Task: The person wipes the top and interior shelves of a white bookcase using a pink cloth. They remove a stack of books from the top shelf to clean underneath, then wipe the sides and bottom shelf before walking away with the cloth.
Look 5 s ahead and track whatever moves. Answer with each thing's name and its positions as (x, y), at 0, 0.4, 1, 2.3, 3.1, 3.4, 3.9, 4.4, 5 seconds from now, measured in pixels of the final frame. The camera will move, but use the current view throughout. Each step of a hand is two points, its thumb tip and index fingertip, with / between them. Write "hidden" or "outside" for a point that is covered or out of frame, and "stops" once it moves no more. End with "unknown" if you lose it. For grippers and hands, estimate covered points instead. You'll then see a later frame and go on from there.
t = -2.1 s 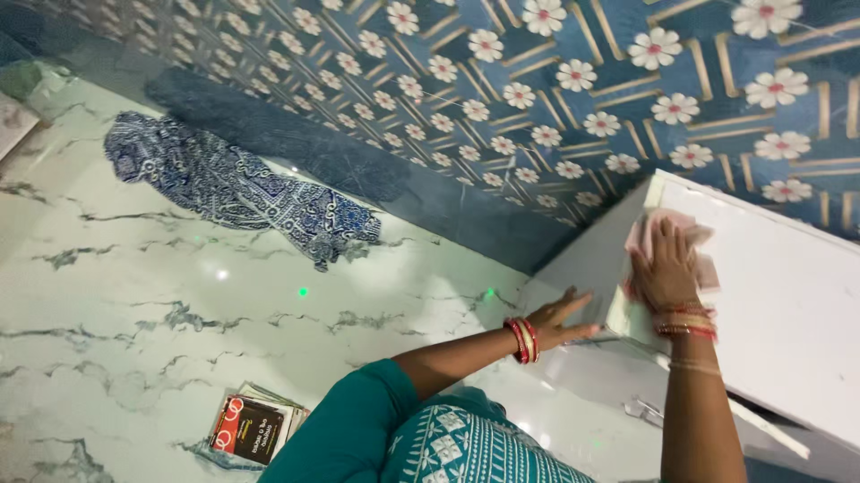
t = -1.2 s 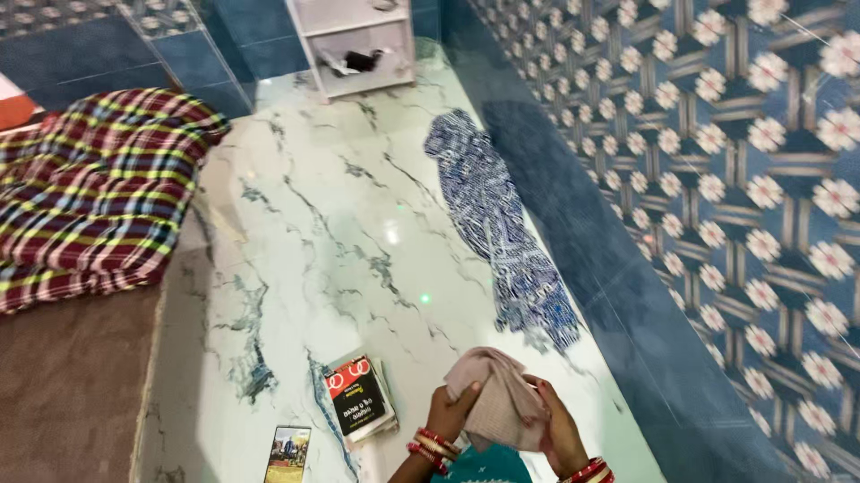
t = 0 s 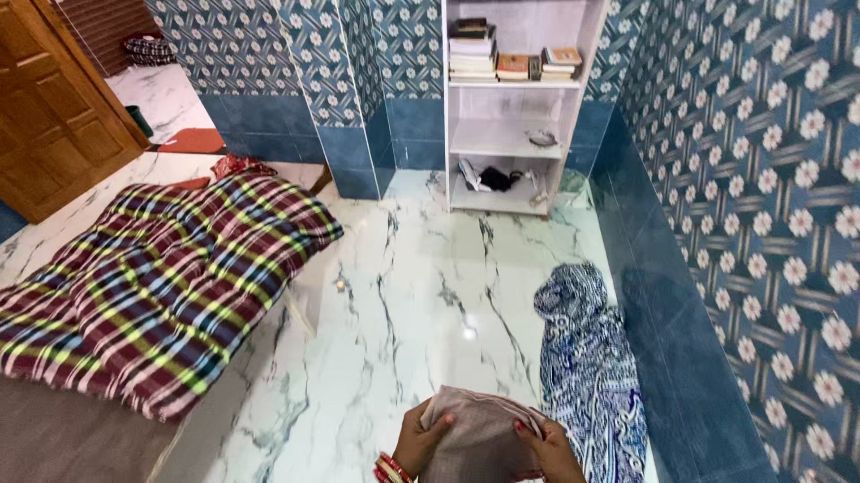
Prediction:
pink cloth: (481, 433) (488, 320) (503, 200) (515, 32) outside outside outside outside outside
blue and pink "Girls!" magazine bundle: hidden hidden outside outside outside outside (522, 41) (514, 35) (514, 35)
left hand: (451, 414)/(455, 403) (463, 291)/(465, 291) (485, 167)/(487, 171) (497, 10)/(496, 12) outside outside outside outside outside
right hand: (517, 415)/(511, 412) (523, 318)/(524, 313) (529, 203)/(527, 205) (539, 31)/(541, 26) outside outside (526, 53)/(521, 46) (516, 32)/(515, 36) outside

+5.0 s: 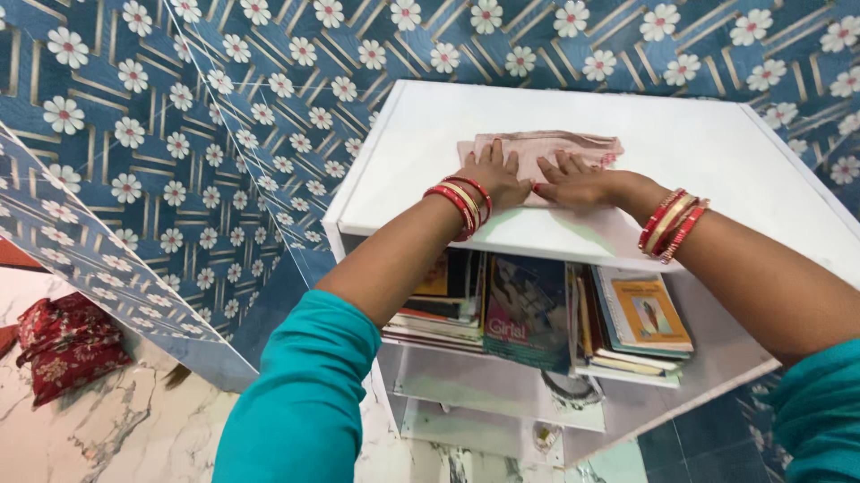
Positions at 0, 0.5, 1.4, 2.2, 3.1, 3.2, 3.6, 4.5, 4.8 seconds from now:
pink cloth: (542, 161) (450, 110) (417, 180) (569, 129) (738, 186) (720, 207) (610, 210) (479, 194) (554, 226)
left hand: (531, 181)/(513, 149) (448, 123)/(431, 104) (423, 220)/(400, 178) (580, 154)/(555, 126) (742, 216)/(717, 169) (727, 241)/(700, 188) (615, 254)/(588, 197) (501, 239)/(462, 185) (557, 285)/(529, 218)
right hand: (536, 187)/(545, 157) (454, 123)/(459, 109) (417, 210)/(413, 175) (571, 147)/(568, 126) (736, 206)/(732, 172) (725, 226)/(722, 188) (607, 236)/(604, 192) (491, 216)/(479, 180) (558, 266)/(553, 213)

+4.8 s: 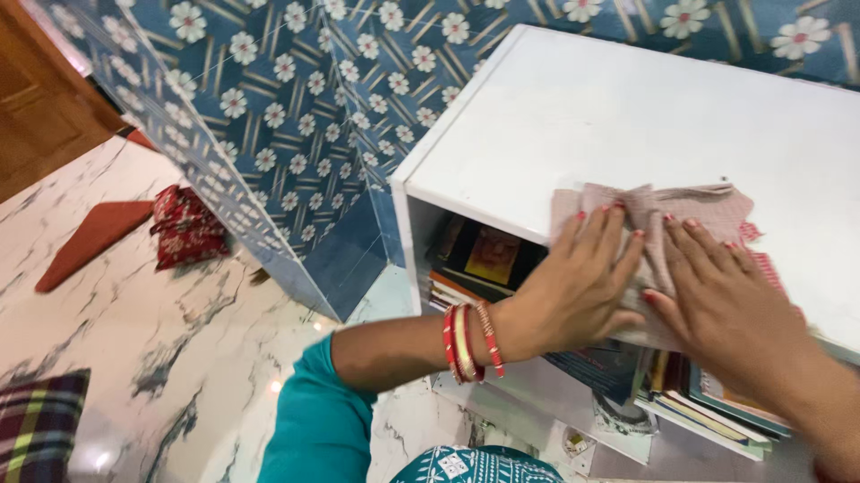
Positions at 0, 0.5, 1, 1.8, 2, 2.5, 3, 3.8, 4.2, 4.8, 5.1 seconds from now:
pink cloth: (658, 248) (486, 184) (584, 223) outside outside (697, 113) (555, 62) (464, 178) (616, 202) outside outside
left hand: (639, 322)/(628, 232) (451, 200)/(456, 171) (543, 241)/(548, 212) outside (848, 342)/(780, 307) (688, 138)/(659, 106) (553, 85)/(524, 64) (461, 207)/(442, 156) (616, 226)/(601, 162) outside/(843, 108) outside
right hand: (648, 298)/(662, 230) (465, 213)/(488, 171) (592, 262)/(592, 217) outside outside (691, 135)/(712, 108) (556, 81)/(566, 60) (467, 202)/(468, 154) (625, 232)/(625, 178) outside outside

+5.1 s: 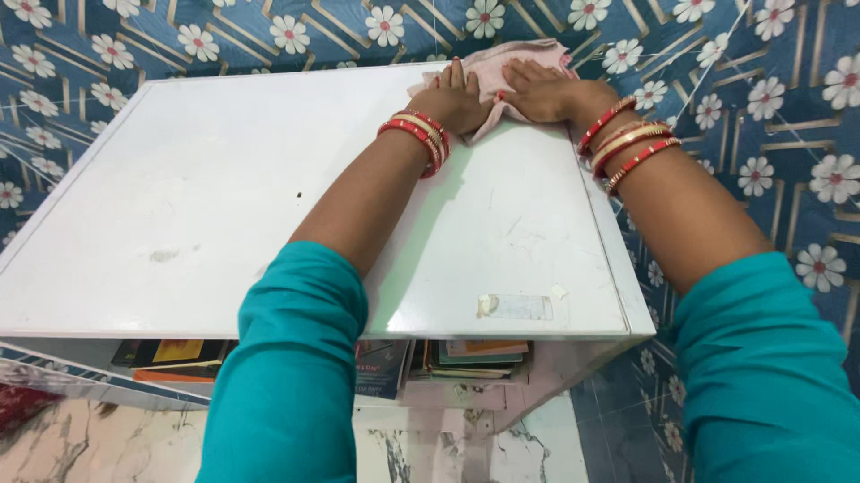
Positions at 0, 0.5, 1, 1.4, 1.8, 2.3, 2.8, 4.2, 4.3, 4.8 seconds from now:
pink cloth: (497, 85) (518, 154) (534, 272) (522, 278) (316, 277) (172, 239) (169, 150) (458, 167) (455, 209) (129, 292)
left hand: (498, 94)/(473, 67) (516, 175)/(495, 130) (544, 316)/(519, 228) (475, 323)/(482, 264) (300, 342)/(270, 269) (171, 265)/(142, 221) (170, 163)/(152, 134) (456, 183)/(429, 134) (456, 235)/(425, 172) (111, 318)/(95, 275)
right hand: (502, 91)/(507, 62) (528, 179)/(533, 135) (554, 306)/(556, 245) (517, 338)/(531, 279) (315, 340)/(320, 274) (166, 284)/(186, 219) (166, 160)/(177, 126) (465, 169)/(468, 129) (460, 219)/(453, 165) (128, 330)/(119, 274)

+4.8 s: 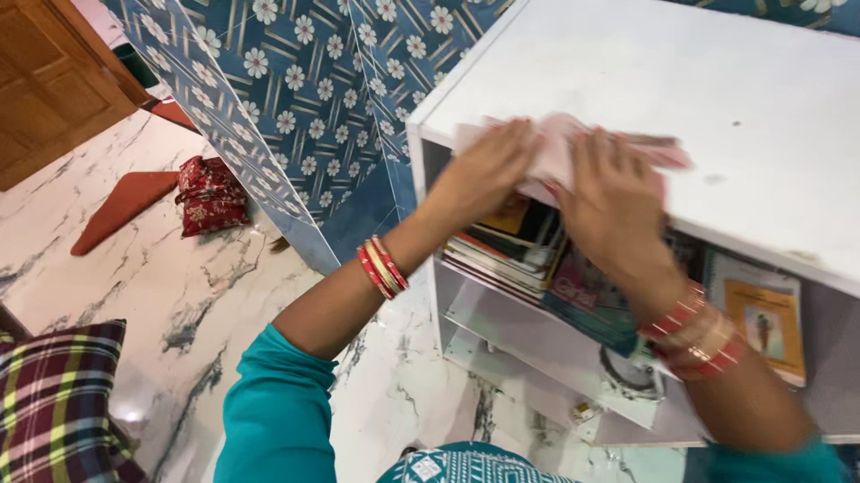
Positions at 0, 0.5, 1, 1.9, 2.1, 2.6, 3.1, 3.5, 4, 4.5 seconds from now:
pink cloth: (564, 154) (458, 128) (433, 236) (442, 190) (433, 205) (440, 207) (465, 155) (501, 35) (496, 139) (459, 236)
left hand: (516, 171)/(539, 129) (430, 183)/(430, 186) (427, 267)/(432, 252) (431, 198)/(442, 175) (430, 198)/(438, 162) (440, 195)/(453, 162) (472, 151)/(485, 110) (499, 29)/outside (503, 142)/(514, 125) (454, 234)/(473, 209)
right hand: (552, 185)/(581, 134) (404, 161)/(400, 122) (411, 251)/(415, 225) (415, 202)/(429, 181) (415, 230)/(427, 205) (414, 232)/(432, 209) (439, 167)/(460, 154) (472, 69)/(495, 32) (468, 145)/(484, 119) (446, 241)/(466, 238)

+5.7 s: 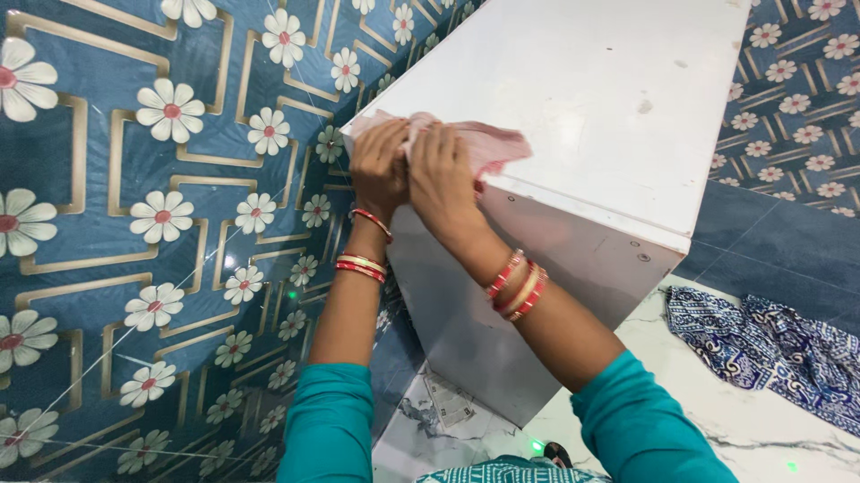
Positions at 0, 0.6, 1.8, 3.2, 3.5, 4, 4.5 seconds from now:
pink cloth: (443, 145) (428, 149) (608, 229) (592, 197) (651, 176) (541, 80) (512, 78)
left hand: (401, 143)/(406, 129) (389, 146)/(394, 128) (556, 205)/(560, 185) (558, 234)/(559, 178) (671, 249)/(635, 172) (575, 93)/(521, 59) (544, 87)/(510, 68)
right hand: (415, 158)/(431, 128) (405, 159)/(415, 128) (587, 253)/(614, 199) (600, 244)/(594, 177) (688, 217)/(657, 154) (554, 99)/(517, 65) (523, 92)/(492, 66)

